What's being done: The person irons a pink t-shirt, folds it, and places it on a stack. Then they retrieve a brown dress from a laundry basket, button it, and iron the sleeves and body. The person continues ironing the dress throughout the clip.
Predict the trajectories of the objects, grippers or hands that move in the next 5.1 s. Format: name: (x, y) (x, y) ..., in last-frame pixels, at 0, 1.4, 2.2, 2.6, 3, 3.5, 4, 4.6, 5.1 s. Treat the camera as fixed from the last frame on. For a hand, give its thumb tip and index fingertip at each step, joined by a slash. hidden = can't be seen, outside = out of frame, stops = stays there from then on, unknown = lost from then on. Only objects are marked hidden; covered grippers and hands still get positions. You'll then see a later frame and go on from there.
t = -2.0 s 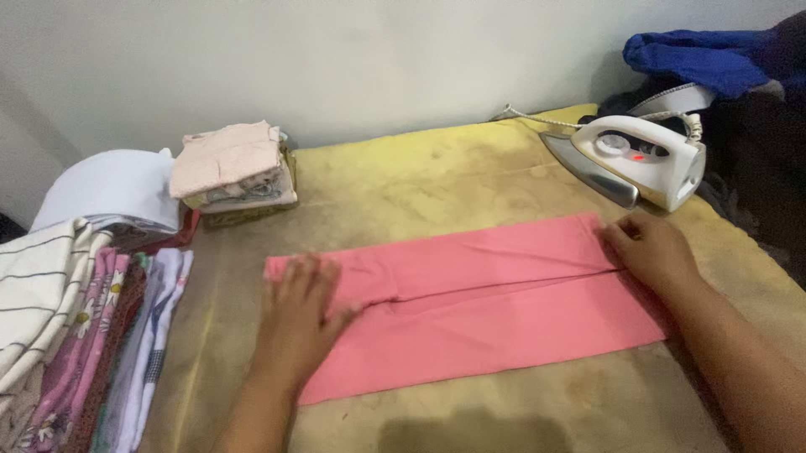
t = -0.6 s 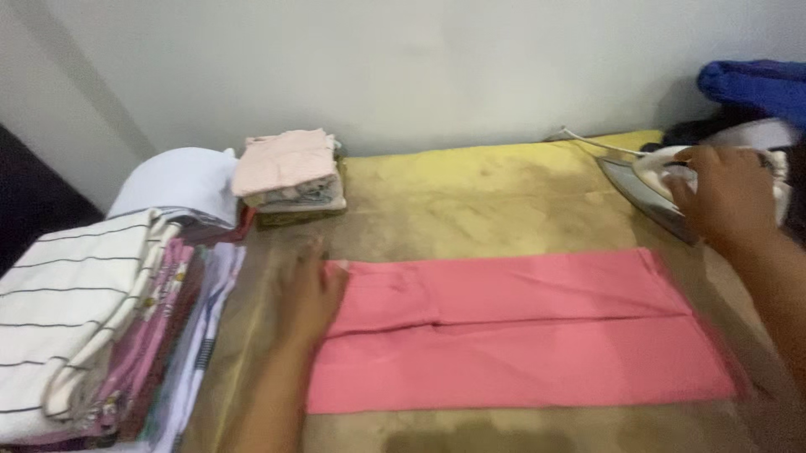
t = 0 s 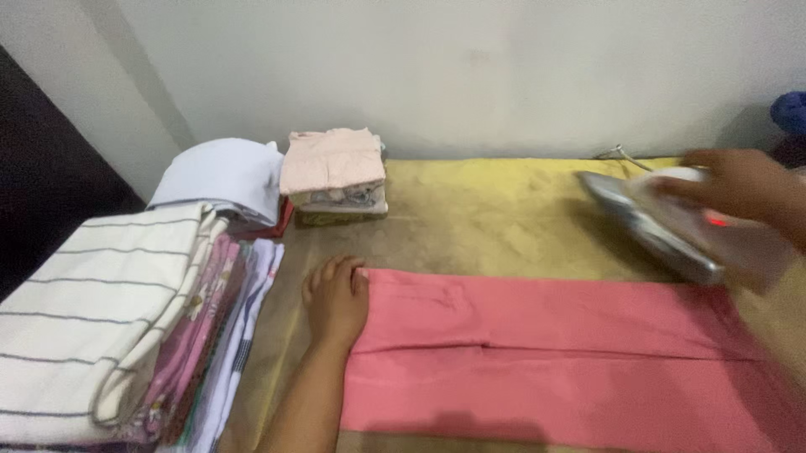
pink t-shirt: (554, 360) (554, 360) (561, 365) (568, 368) (562, 386) (653, 392) (619, 378) stops
white electric iron: (690, 229) (687, 318) (794, 285) (794, 285) (794, 285) (794, 285) (794, 285) (794, 285) (776, 282)
left hand: (361, 275)/(357, 260) (416, 307)/(386, 267) (362, 336)/(338, 341) (353, 318)/(367, 313) (418, 284)/(431, 271) (613, 354)/(594, 311) (632, 436)/(578, 334) (518, 317)/(489, 277) (495, 287)/(483, 288)
right hand: (647, 188)/(676, 174) (628, 279)/(656, 268) (557, 358)/(561, 301) (399, 335)/(412, 284) (463, 303)/(418, 290) (690, 306)/(621, 279) (788, 240)/(721, 217) (643, 296)/(664, 259) (714, 228)/(708, 217)

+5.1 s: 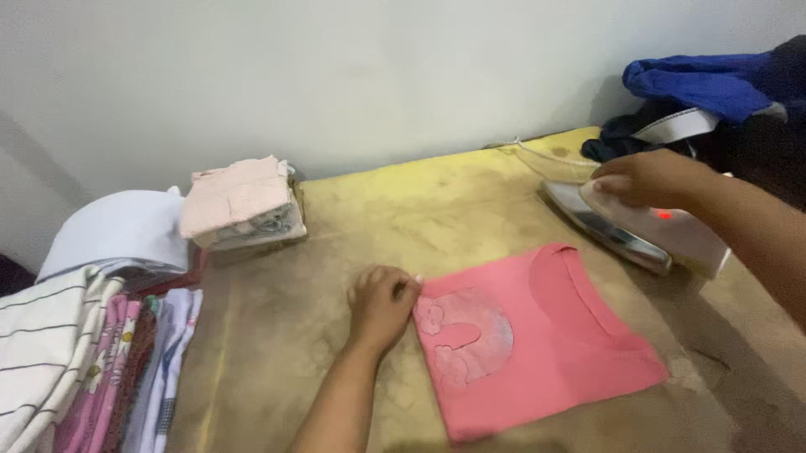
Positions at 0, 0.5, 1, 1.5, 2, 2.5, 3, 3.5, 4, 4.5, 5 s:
pink t-shirt: (529, 342) (529, 342) (529, 342) (529, 342) (540, 345) (498, 335) (37, 396) outside outside outside outside
white electric iron: (649, 224) (550, 332) (602, 326) (650, 293) (645, 174) (658, 200) hidden hidden hidden (788, 233) (788, 233)
left hand: (417, 281)/(408, 285) (409, 279)/(397, 277) (406, 279)/(397, 279) (409, 275)/(400, 275) (458, 316)/(463, 317) (398, 286)/(447, 276) outside outside outside (1, 403)/outside (573, 325)/(571, 273)
right hand: (593, 188)/(590, 179) (507, 293)/(509, 280) (553, 277)/(558, 262) (605, 238)/(611, 236) (688, 163)/(688, 147) (655, 243)/(680, 227) (274, 295)/(203, 344) outside outside (260, 340)/(252, 303) (571, 333)/(565, 278)

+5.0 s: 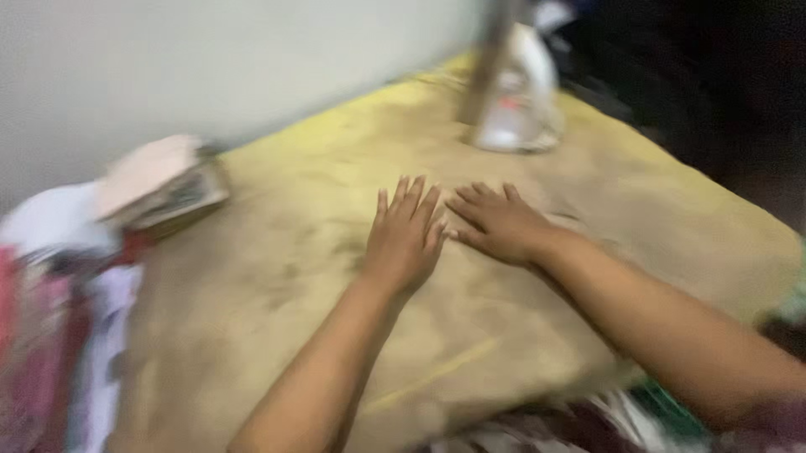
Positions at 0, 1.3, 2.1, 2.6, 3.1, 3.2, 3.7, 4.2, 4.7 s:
brown dress: hidden outside outside outside outside outside outside outside (399, 153)
left hand: (442, 224)/(435, 186) outside outside outside outside outside outside outside (245, 72)/(264, 67)
right hand: (454, 236)/(452, 198) (776, 371)/(801, 346) (801, 452)/(804, 429) outside outside outside outside (770, 196)/(790, 144) (472, 199)/(457, 189)

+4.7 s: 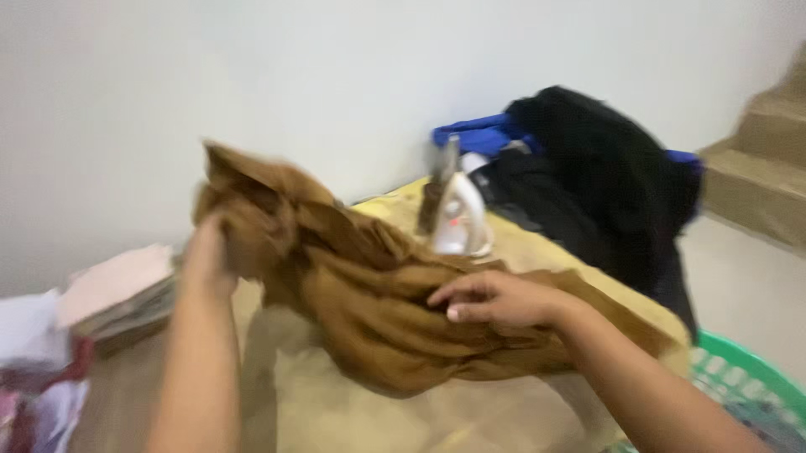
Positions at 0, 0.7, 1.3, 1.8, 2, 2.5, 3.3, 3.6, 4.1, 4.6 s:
white electric iron: (453, 208) (453, 208) (428, 189) (412, 186) stops
brown dress: (397, 296) (367, 310) (354, 309) (372, 322) (370, 314) (328, 324) (290, 320) (291, 320) (306, 317) (306, 324)
left hand: (227, 199)/(243, 190) (230, 318)/(228, 309) (167, 301)/(179, 307) (140, 253)/(155, 249) (200, 279)/(196, 279) (226, 278)/(247, 293) (273, 263)/(300, 270) (273, 273)/(281, 252) (281, 271)/(267, 262) (255, 252)/(283, 263)
right hand: (449, 317)/(432, 304) (415, 266)/(422, 259) (453, 217)/(468, 205) (463, 228)/(470, 219) (408, 237)/(409, 239) (248, 293)/(244, 286) (308, 248)/(301, 240) (310, 283)/(302, 265) (312, 238)/(310, 236) (287, 257)/(280, 275)

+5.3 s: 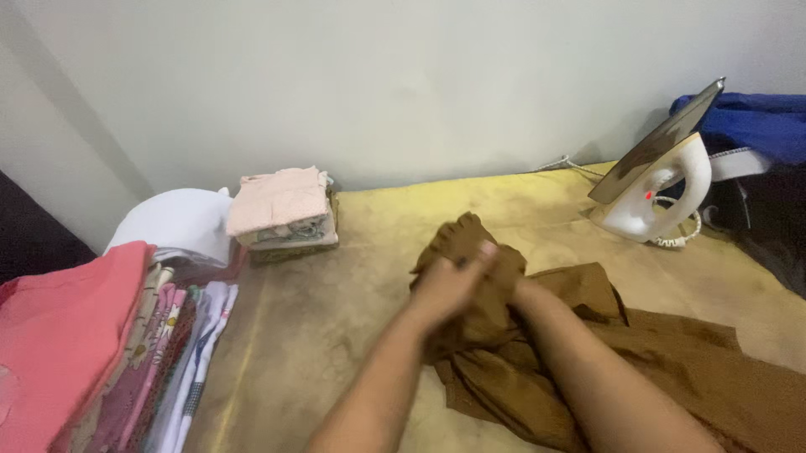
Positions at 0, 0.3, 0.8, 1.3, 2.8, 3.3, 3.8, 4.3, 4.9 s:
brown dress: (542, 346) (527, 320) (516, 319) (505, 309) (533, 284) (524, 285) (565, 301) (570, 284) (559, 306)
left hand: (489, 245)/(468, 276) (374, 209)/(373, 226) (318, 200)/(355, 180) (394, 248)/(377, 248) (462, 320)/(466, 245) (416, 201)/(466, 212) (679, 413)/(647, 397) (576, 290)/(545, 260) (631, 381)/(624, 342)
right hand: (432, 273)/(426, 271) (513, 194)/(499, 197) (477, 227)/(472, 205) (555, 184)/(554, 158) (539, 231)/(522, 216) (535, 210)/(523, 212) (540, 196)/(523, 194) (540, 226)/(526, 219) (511, 277)/(501, 256)

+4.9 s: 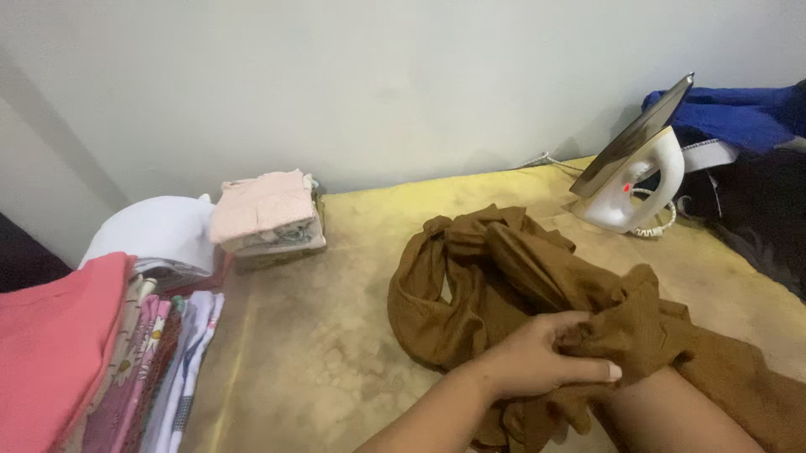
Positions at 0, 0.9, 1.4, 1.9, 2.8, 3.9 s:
brown dress: (542, 302) (495, 279) (485, 313) (462, 286) (471, 339) (468, 333)
left hand: (613, 371)/(605, 333) (330, 224)/(328, 228) (322, 212)/(332, 208) (224, 207)/(229, 200) (250, 299)/(238, 295) (250, 283)/(265, 280)
right hand: (495, 275)/(484, 255) (742, 155)/(693, 169) (668, 353)/(643, 289) (752, 232)/(714, 230) (716, 300)/(707, 300) (611, 278)/(609, 275)

